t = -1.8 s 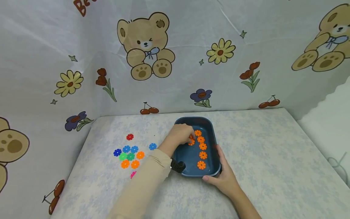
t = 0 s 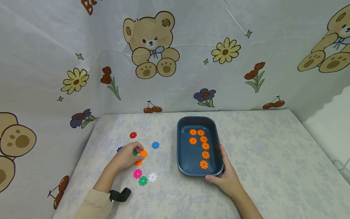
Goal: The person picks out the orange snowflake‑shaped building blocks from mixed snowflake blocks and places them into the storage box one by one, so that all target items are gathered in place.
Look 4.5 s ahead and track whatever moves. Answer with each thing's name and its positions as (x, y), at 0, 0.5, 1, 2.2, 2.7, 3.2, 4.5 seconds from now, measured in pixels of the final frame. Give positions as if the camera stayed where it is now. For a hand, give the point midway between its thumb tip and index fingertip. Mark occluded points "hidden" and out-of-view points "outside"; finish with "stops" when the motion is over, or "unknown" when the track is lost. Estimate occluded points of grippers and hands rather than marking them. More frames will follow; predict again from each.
orange snowflake block: (143, 154) (145, 156) (157, 149) (192, 148) stops
left hand: (145, 156) (147, 156) (159, 147) (197, 147) (197, 148) (195, 141) (130, 164)

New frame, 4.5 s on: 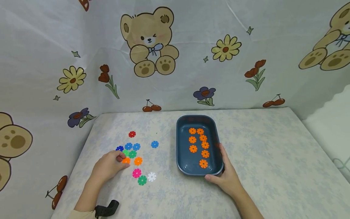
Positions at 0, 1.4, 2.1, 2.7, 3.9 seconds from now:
orange snowflake block: (126, 161) (174, 154) (194, 157) stops
left hand: (129, 164) (177, 152) (197, 156) (197, 153) (139, 164)

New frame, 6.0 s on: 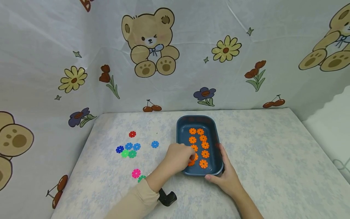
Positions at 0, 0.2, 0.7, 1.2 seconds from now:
left hand: (195, 161) (192, 161) (196, 159) (186, 143)

